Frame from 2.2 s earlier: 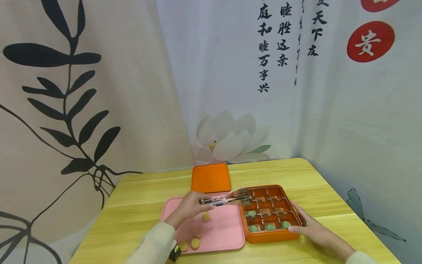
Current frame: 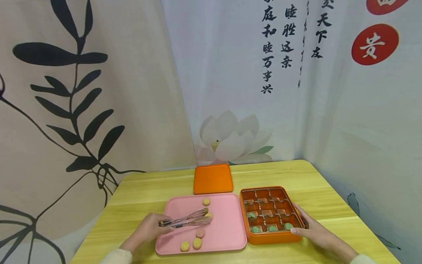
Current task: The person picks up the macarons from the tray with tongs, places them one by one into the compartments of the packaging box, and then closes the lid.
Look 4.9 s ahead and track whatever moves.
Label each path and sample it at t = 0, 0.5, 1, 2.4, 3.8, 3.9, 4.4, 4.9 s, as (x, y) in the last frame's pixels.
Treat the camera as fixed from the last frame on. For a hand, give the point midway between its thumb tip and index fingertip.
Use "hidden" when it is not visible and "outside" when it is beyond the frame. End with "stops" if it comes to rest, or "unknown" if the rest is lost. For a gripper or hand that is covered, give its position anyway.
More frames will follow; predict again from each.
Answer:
metal tongs: (185, 221) (185, 219) (187, 214) (224, 199) (217, 200) (211, 202) (182, 215) (171, 228)
yellow macaron: (208, 216) (208, 215) (209, 211) (248, 198) (266, 212) stops
left hand: (171, 227) (169, 225) (171, 221) (208, 204) (202, 205) (196, 207) (168, 222) (156, 234)

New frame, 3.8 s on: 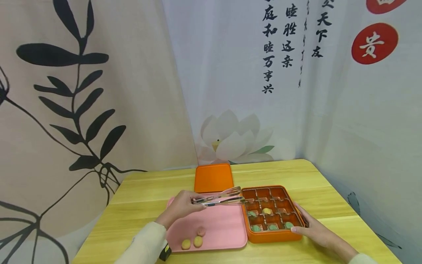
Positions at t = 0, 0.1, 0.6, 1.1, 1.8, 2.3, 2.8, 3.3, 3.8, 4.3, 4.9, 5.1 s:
metal tongs: (218, 199) (212, 200) (184, 213) (173, 227) (174, 227) (176, 229) (176, 229) (177, 228) (175, 227) (178, 224) (196, 211) (197, 210)
pink macaron: (201, 232) (201, 232) (201, 232) (201, 232) (201, 227) (201, 228) (201, 227) (200, 225) (200, 223) (201, 221) (218, 212) (227, 215)
left hand: (203, 203) (197, 206) (169, 220) (158, 232) (160, 233) (161, 235) (162, 236) (163, 235) (162, 234) (164, 231) (181, 218) (182, 216)

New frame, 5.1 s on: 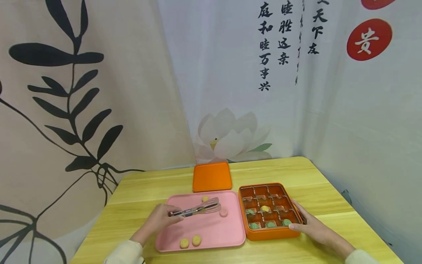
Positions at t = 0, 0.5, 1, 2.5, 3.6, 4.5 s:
metal tongs: (194, 209) (202, 213) (205, 214) (221, 196) (251, 192) (201, 199)
pink macaron: (224, 213) (224, 213) (226, 215) (241, 195) (280, 208) (280, 208)
left hand: (180, 216) (187, 219) (190, 220) (206, 203) (234, 196) (188, 204)

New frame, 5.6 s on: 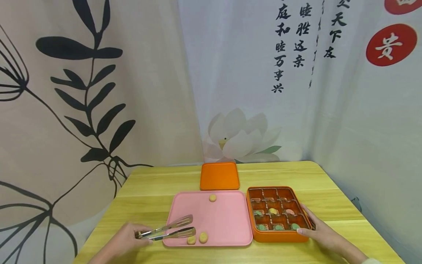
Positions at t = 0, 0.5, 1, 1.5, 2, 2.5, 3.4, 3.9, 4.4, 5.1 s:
metal tongs: (166, 231) (165, 232) (164, 236) (164, 237) (165, 234) (166, 230) (192, 207) (214, 194) (237, 188) (234, 187)
yellow macaron: (191, 240) (191, 240) (191, 235) (191, 233) (189, 230) (190, 224) (212, 204) (233, 192) (255, 188) (256, 199)
left hand: (151, 236) (149, 239) (148, 242) (149, 244) (150, 241) (151, 237) (178, 212) (199, 200) (220, 196) (217, 194)

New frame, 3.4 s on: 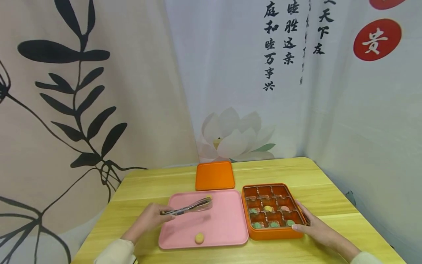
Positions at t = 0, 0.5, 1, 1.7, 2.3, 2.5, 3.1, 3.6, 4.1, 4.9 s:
metal tongs: (187, 208) (209, 194) (232, 187) (229, 187) (211, 193) (204, 199) (183, 220) (171, 236) stops
yellow macaron: (207, 205) (228, 191) (249, 187) (251, 198) stops
left hand: (173, 215) (194, 200) (215, 196) (212, 194) (197, 199) (190, 204) (168, 226) (156, 242) stops

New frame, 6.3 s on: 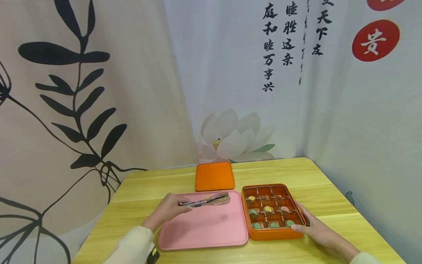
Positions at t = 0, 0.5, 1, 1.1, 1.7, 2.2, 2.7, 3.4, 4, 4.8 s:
metal tongs: (204, 201) (229, 187) (247, 186) (246, 186) (232, 184) (216, 183) (199, 189) (188, 200) (188, 204) (189, 204)
yellow macaron: (225, 199) (248, 185) (264, 192) (264, 198) stops
left hand: (189, 208) (212, 195) (230, 192) (231, 192) (217, 191) (200, 192) (186, 196) (174, 206) (175, 211) (176, 213)

